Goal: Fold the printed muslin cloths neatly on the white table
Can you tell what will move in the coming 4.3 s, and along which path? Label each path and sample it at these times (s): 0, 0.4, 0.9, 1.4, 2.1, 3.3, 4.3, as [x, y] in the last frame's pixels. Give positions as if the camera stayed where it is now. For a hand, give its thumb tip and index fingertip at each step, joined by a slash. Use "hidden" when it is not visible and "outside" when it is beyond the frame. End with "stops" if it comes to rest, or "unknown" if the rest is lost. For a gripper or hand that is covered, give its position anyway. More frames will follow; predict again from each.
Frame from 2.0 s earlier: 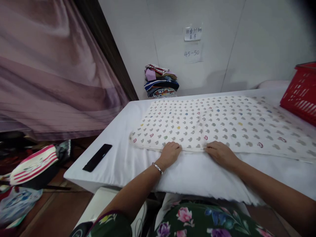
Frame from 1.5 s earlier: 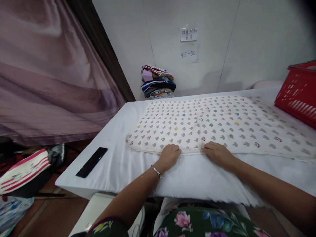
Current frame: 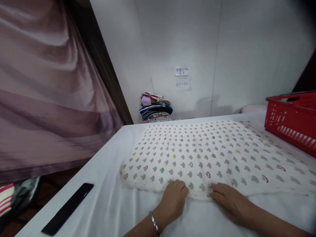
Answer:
white mushroom-print muslin cloth: [205, 151] [192, 150] [192, 146] [193, 148] [194, 149] [195, 147] [195, 145]
left hand: [182, 196]/[186, 196] [206, 192]/[211, 195] [204, 189]/[211, 192] [208, 192]/[213, 195] [208, 166]/[207, 168] [193, 132]/[189, 129] [186, 135]/[183, 131]
right hand: [218, 200]/[214, 204] [218, 193]/[218, 197] [247, 185]/[239, 182] [273, 195]/[260, 192] [272, 170]/[270, 172] [200, 132]/[201, 129] [213, 128]/[213, 127]

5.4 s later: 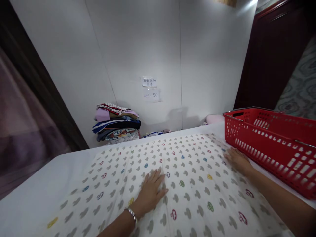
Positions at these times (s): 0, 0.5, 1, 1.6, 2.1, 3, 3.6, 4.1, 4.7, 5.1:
white mushroom-print muslin cloth: [160, 179] [162, 177] [161, 178] [160, 178] [161, 178] [158, 187] [161, 196] [162, 194] [161, 191] [162, 193]
left hand: [166, 190]/[165, 176] [166, 197]/[167, 180] [165, 197]/[167, 180] [165, 197]/[167, 180] [165, 198]/[168, 181] outside outside outside outside outside

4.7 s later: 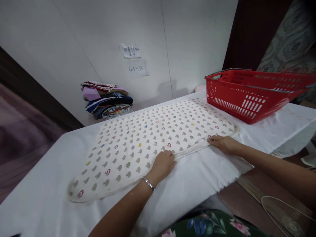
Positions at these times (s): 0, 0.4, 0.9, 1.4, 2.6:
left hand: [173, 160]/[172, 161] [169, 158]/[174, 159] [171, 158]/[174, 157] [170, 148]/[170, 152] [172, 163]/[176, 161]
right hand: [214, 143]/[207, 142] [215, 144]/[211, 144] [214, 142]/[209, 143] [213, 136]/[209, 136] [222, 144]/[217, 145]

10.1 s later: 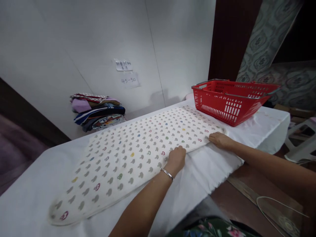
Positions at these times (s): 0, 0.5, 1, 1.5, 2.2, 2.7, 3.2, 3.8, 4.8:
white mushroom-print muslin cloth: [148, 142] [148, 143] [148, 142] [152, 142] [159, 140] [158, 142] [159, 142] [159, 141] [151, 143]
left hand: [180, 157]/[184, 156] [181, 157]/[185, 154] [183, 162]/[187, 160] [186, 164]/[188, 163] [165, 177]/[167, 175] [155, 178]/[156, 181] [151, 176]/[153, 176] [151, 182]/[153, 183] [153, 190]/[155, 188]
right hand: [211, 140]/[210, 142] [214, 144]/[208, 143] [216, 140]/[212, 141] [207, 144]/[201, 143] [179, 171]/[174, 171] [169, 171]/[169, 175] [170, 170]/[167, 173] [168, 171]/[172, 176] [157, 165]/[156, 167]

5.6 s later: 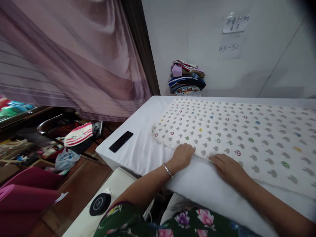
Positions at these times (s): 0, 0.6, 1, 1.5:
white mushroom-print muslin cloth: [231, 129] [228, 128] [224, 126] [219, 124]
left hand: [190, 154]/[193, 154] [185, 153]/[187, 153] [180, 150]/[183, 150] [172, 147]/[174, 146]
right hand: [217, 164]/[209, 161] [205, 159]/[202, 161] [195, 156]/[193, 159] [187, 154]/[185, 155]

